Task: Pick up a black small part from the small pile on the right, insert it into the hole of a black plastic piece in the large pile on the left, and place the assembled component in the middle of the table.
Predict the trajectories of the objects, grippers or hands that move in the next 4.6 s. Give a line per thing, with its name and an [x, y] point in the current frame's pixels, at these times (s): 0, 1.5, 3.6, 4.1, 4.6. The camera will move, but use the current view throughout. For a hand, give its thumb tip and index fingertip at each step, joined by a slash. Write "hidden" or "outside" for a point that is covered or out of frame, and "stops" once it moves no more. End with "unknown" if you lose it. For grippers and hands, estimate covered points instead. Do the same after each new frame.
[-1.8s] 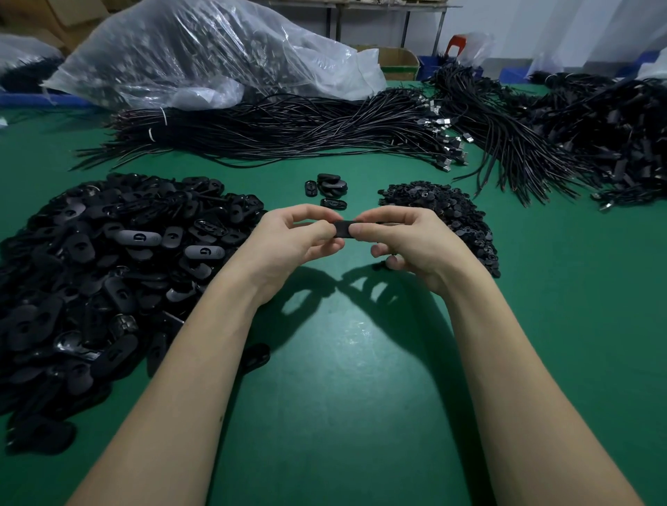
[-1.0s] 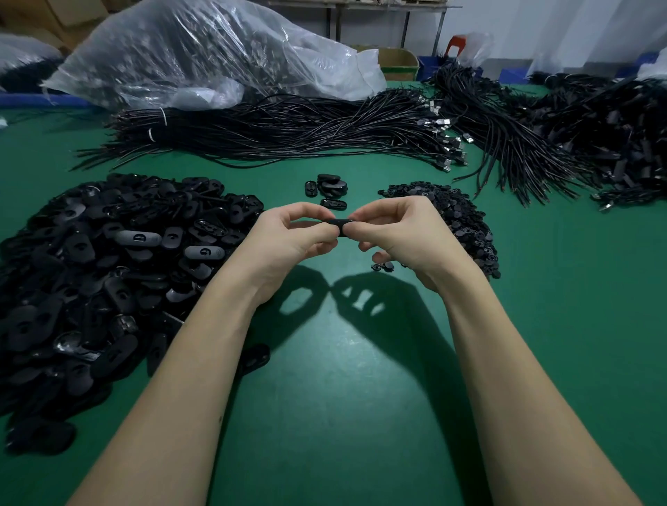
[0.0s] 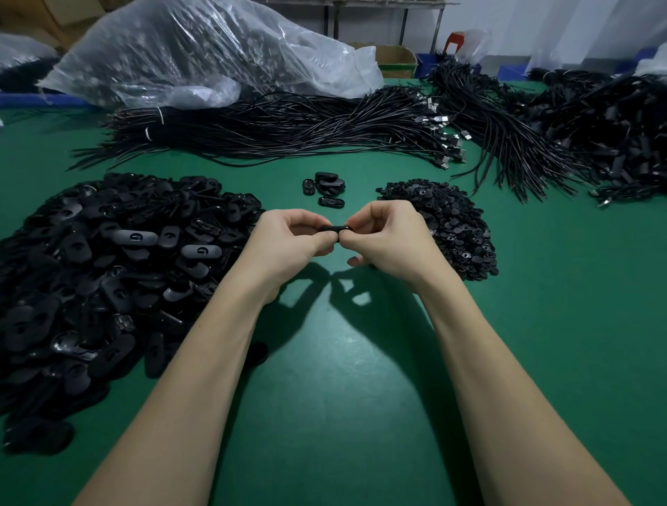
black oval plastic piece: [335, 230] [331, 233] [330, 193] stops
black oval plastic piece: hidden hidden hidden [180, 221] [340, 207]
right hand: [341, 236]/[347, 235] [335, 240]/[345, 239] [213, 247]/[215, 231] [195, 224]/[176, 215] [346, 217]/[341, 213]

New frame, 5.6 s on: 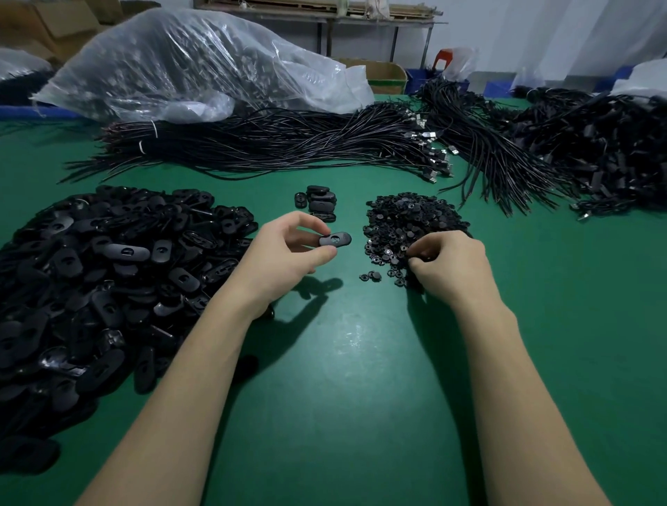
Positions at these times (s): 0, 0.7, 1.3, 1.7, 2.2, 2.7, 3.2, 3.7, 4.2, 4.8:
black oval plastic piece: [335, 240] [321, 233] [325, 232] [331, 233] [331, 227] [334, 229] [336, 230] [338, 239] [333, 240] [330, 249]
small round black button: hidden hidden [361, 229] [360, 230] [340, 226] hidden hidden hidden hidden hidden
left hand: [333, 249]/[329, 234] [311, 237]/[319, 227] [328, 240]/[328, 220] [331, 242]/[327, 222] [337, 241]/[328, 220] [341, 241]/[333, 221] [343, 243]/[334, 224] [335, 241]/[338, 238] [333, 244]/[335, 242] [331, 250]/[329, 251]
right hand: [417, 260]/[405, 252] [405, 241]/[398, 242] [362, 237]/[361, 220] [359, 234]/[361, 229] [343, 227]/[346, 229] [346, 223]/[348, 226] [343, 229]/[352, 227] [342, 242]/[345, 240] [340, 241]/[343, 239] [335, 251]/[340, 252]

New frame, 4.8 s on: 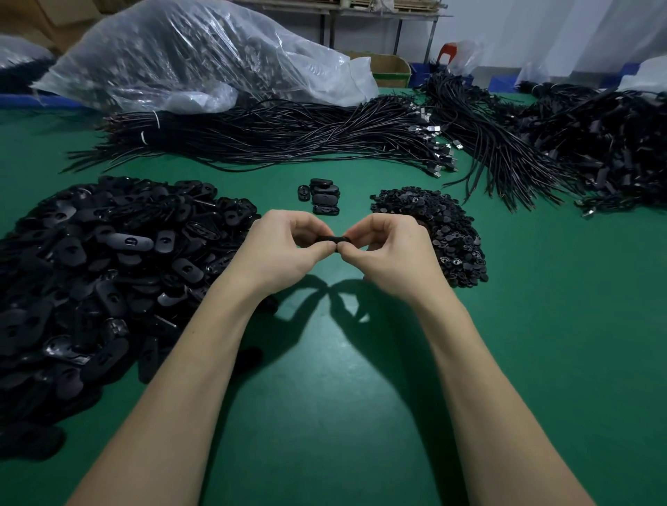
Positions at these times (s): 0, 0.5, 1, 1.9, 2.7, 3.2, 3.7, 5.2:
black oval plastic piece: [335, 241] [334, 243] [338, 239] [318, 185] [319, 198] stops
black oval plastic piece: hidden hidden hidden hidden [224, 203] [338, 231] [349, 249] [330, 242]
left hand: [335, 243]/[333, 244] [334, 247]/[333, 246] [337, 242]/[336, 241] [306, 245]/[296, 266] unknown
right hand: [340, 244]/[344, 244] [339, 248]/[343, 248] [343, 244]/[350, 243] [323, 176]/[322, 172] [236, 205]/[223, 192] [353, 234]/[344, 225] [357, 240]/[361, 219] [361, 234]/[362, 232]

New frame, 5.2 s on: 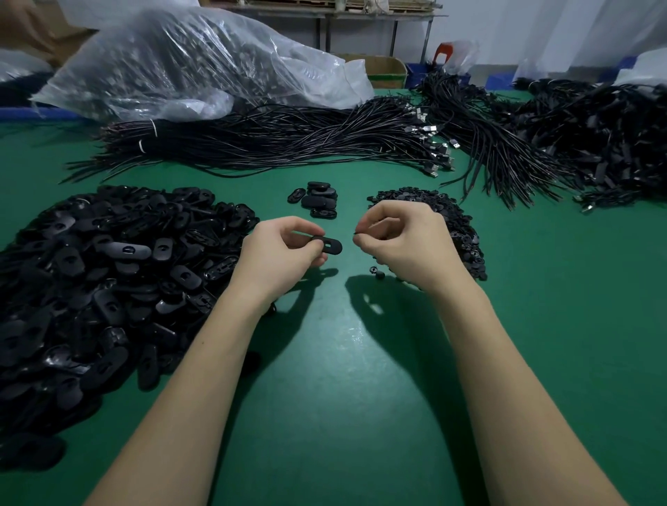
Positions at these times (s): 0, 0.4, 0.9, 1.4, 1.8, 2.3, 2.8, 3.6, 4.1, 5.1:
black oval plastic piece: [327, 245] [329, 243] [331, 242] [330, 241] [335, 240] [339, 238] [334, 233] [336, 226] [336, 226] [335, 232]
small round black button: [356, 235] [338, 240] hidden hidden hidden hidden hidden hidden hidden hidden
left hand: [318, 243]/[326, 235] [322, 246]/[326, 235] [323, 246]/[322, 236] [325, 244]/[322, 235] [328, 245]/[327, 235] [330, 238]/[331, 234] [324, 233]/[331, 230] [329, 231]/[332, 227] [329, 226]/[332, 227] [334, 241]/[335, 233]
right hand: [358, 236]/[358, 234] [342, 240]/[340, 236] [337, 234]/[340, 236] [334, 235]/[337, 235] [335, 244]/[343, 239] [337, 242]/[344, 234] [338, 235]/[342, 226] [343, 224]/[341, 224] [344, 224]/[344, 226] [346, 235]/[347, 230]

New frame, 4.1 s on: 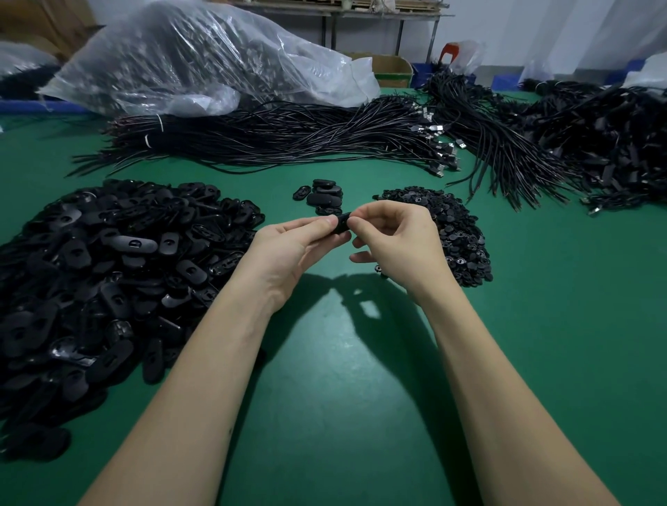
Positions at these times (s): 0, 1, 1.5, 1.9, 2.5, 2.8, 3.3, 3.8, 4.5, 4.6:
black oval plastic piece: [342, 223] [341, 229] [340, 228] [338, 234] [330, 229] [323, 198] hidden hidden [316, 202] [316, 202]
left hand: [335, 224]/[338, 224] [340, 238]/[341, 230] [338, 237]/[341, 232] [337, 240]/[339, 236] [326, 227]/[325, 220] [337, 238]/[330, 243] [343, 252]/[333, 256] [325, 254]/[324, 249] [342, 248]/[335, 235] [349, 249]/[345, 230]
right hand: [350, 222]/[350, 223] [352, 233]/[354, 228] [348, 235]/[353, 229] [348, 241]/[350, 236] [343, 238]/[339, 227] [340, 202]/[339, 196] [283, 205]/[280, 207] [237, 220]/[228, 220] [359, 240]/[349, 230] [358, 243]/[349, 235]

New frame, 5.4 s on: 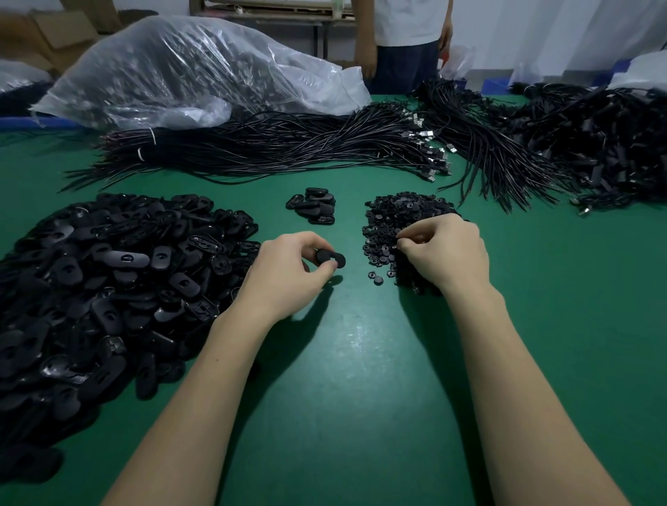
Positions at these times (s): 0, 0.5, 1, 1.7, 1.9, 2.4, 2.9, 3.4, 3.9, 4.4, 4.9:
black oval plastic piece: [330, 258] [331, 257] [332, 254] [333, 252] [334, 252] [332, 246] stops
small round black button: hidden [385, 242] [365, 230] [356, 240] [353, 245] [342, 243] hidden hidden hidden hidden hidden
left hand: [333, 257]/[336, 252] [335, 257]/[336, 251] [336, 256]/[337, 249] [337, 253]/[338, 248] [338, 251]/[340, 247] [331, 246]/[337, 239] [329, 242]/[335, 237] [333, 242]/[336, 237] [333, 246]/[337, 241] [331, 243]/[335, 238] [330, 245]/[334, 244]
right hand: [406, 235]/[398, 231] [387, 239]/[387, 239] [363, 239]/[365, 230] [356, 251]/[359, 240] [356, 254]/[349, 242] [345, 247]/[346, 244] [344, 243]/[344, 242] [342, 237]/[342, 238] [338, 244]/[345, 242] [338, 246]/[340, 243] [336, 248]/[338, 250]

